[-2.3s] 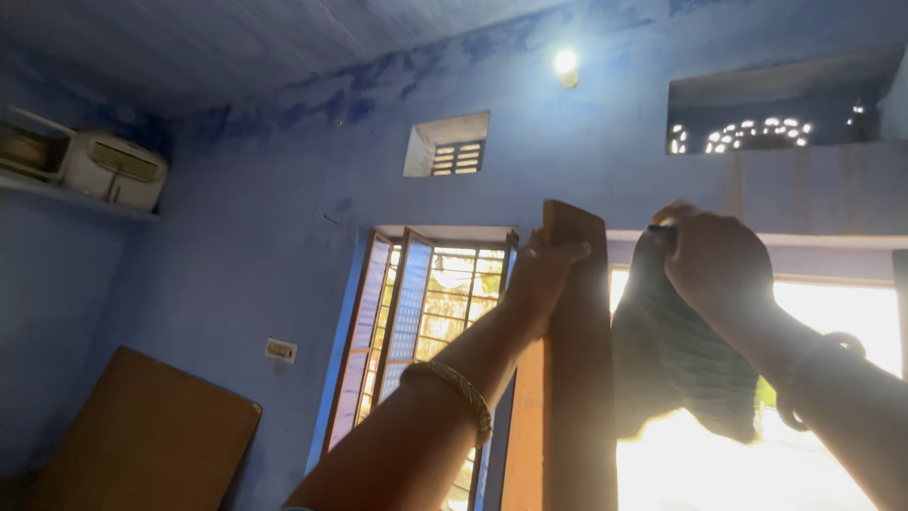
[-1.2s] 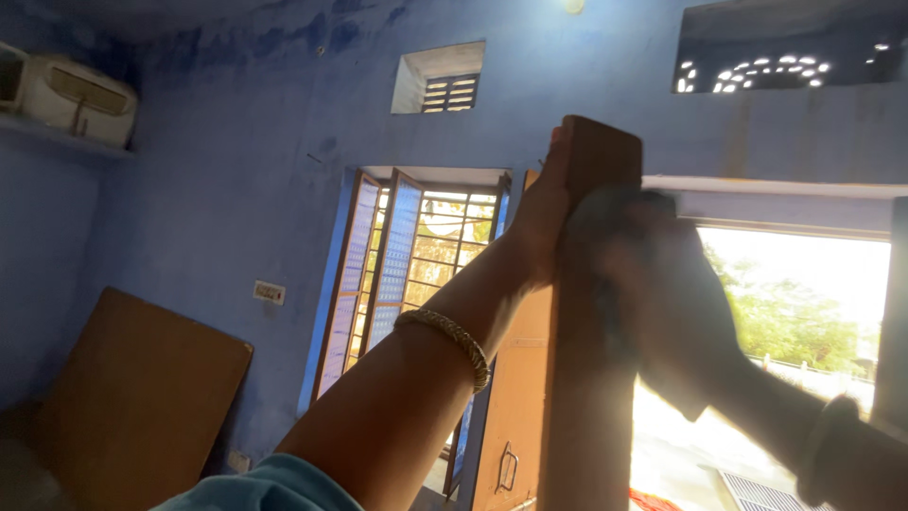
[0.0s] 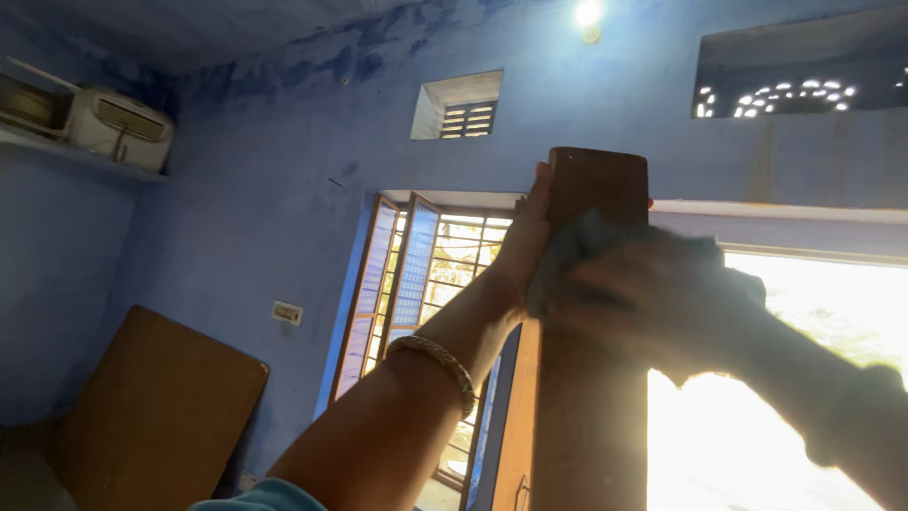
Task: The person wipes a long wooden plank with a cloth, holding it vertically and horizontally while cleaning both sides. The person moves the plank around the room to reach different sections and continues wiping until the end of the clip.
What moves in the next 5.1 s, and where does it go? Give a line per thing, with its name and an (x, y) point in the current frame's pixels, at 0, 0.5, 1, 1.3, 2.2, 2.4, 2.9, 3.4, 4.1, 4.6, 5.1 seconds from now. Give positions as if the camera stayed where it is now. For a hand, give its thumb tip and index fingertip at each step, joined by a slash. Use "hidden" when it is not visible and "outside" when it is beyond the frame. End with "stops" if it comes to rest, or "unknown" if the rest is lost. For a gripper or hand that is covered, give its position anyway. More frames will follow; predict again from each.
long wooden plank: (592, 390) (593, 372) (575, 344) (573, 347) (562, 373) (601, 387) (580, 450) (594, 410) (532, 481) outside outside
blue-grey cloth: (603, 255) (633, 200) (603, 467) (571, 443) outside outside outside outside outside outside outside
left hand: (537, 160)/(625, 183) (532, 155)/(612, 178) (519, 146)/(615, 165) (518, 148)/(616, 168) (524, 147)/(612, 180) (558, 159)/(611, 193) (555, 507)/outside (530, 490)/outside (483, 481)/(560, 486) (490, 470)/(553, 474) (574, 481)/(630, 482)
right hand: (624, 339)/(576, 313) (629, 273)/(588, 243) outside outside/(518, 510) (558, 355)/(537, 309) (591, 451)/(564, 405) outside outside/(587, 478) outside outside outside

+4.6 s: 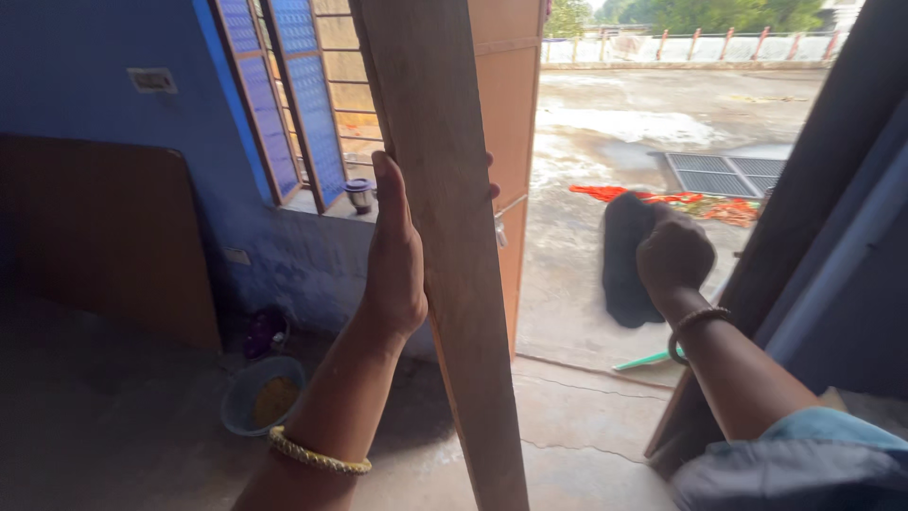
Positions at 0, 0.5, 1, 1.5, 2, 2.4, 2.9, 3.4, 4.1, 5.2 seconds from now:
long wooden plank: (454, 248) (542, 256) (566, 319) (493, 248) (479, 225) (499, 243) (478, 258) (491, 262) (390, 267) (399, 326)
blue-grey cloth: (627, 258) (627, 291) (597, 140) (496, 423) (494, 348) (505, 349) (501, 457) (507, 357) (492, 467) outside
left hand: (383, 160)/(469, 148) (493, 146)/(559, 135) (521, 153)/(580, 155) (425, 144)/(513, 137) (405, 166)/(500, 158) (427, 160)/(516, 141) (392, 146)/(486, 137) (415, 174)/(491, 141) (294, 386)/(365, 296) (456, 448)/(498, 423)
right hand: (636, 247)/(645, 253) (657, 218)/(664, 207) (549, 160)/(619, 83) (481, 435)/(518, 380) (523, 345)/(526, 280) (436, 379)/(491, 316) (481, 452)/(532, 397) (538, 329)/(521, 305) (525, 405)/(486, 399) (532, 431)/(494, 417)

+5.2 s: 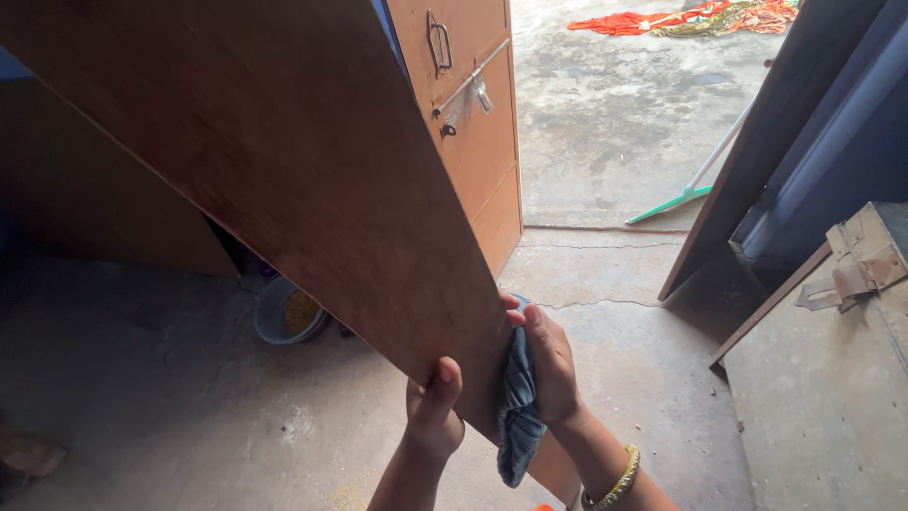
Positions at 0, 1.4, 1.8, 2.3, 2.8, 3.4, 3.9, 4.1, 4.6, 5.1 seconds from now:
long wooden plank: (362, 227) (412, 233) (418, 235) (406, 236) (381, 254) (351, 243) (366, 238) (396, 232) (349, 261) (380, 278)
blue-grey cloth: (518, 405) (522, 401) (527, 412) (505, 381) (527, 439) (491, 386) (528, 429) (532, 433) (526, 449) (500, 433)
left hand: (446, 358)/(496, 317) (450, 354)/(501, 282) (446, 340)/(487, 270) (447, 335)/(475, 273) (426, 339)/(453, 275) (413, 361)/(450, 285) (422, 342)/(435, 287) (425, 315)/(407, 296) (443, 339)/(415, 283) (474, 395)/(462, 302)
right hand: (540, 313)/(496, 305) (518, 409)/(547, 357) (551, 380)/(553, 373) (500, 391)/(520, 339) (541, 407)/(534, 399) (512, 335)/(482, 330) (541, 385)/(529, 374) (550, 405)/(540, 388) (552, 404)/(529, 392) (508, 384)/(500, 354)

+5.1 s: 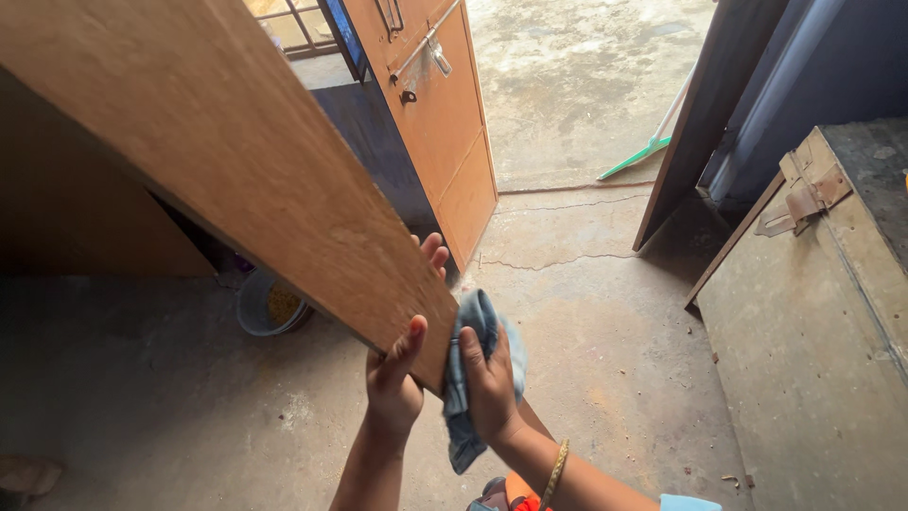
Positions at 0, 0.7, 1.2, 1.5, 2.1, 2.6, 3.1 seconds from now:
long wooden plank: (326, 227) (298, 234) (325, 218) (328, 251) (354, 265) (366, 242) (353, 233)
blue-grey cloth: (468, 372) (485, 387) (475, 342) (489, 371) (486, 369) (506, 364) (512, 373)
left hand: (425, 323)/(412, 247) (420, 334)/(389, 246) (445, 323)/(428, 233) (442, 332)/(425, 242) (450, 330)/(420, 240) (460, 320)/(434, 228) (455, 314)/(429, 223)
right hand: (470, 324)/(463, 302) (477, 318)/(472, 346) (475, 264)/(441, 269) (490, 305)/(471, 326) (486, 328)/(482, 311) (488, 345)/(499, 317) (499, 348)/(496, 338)

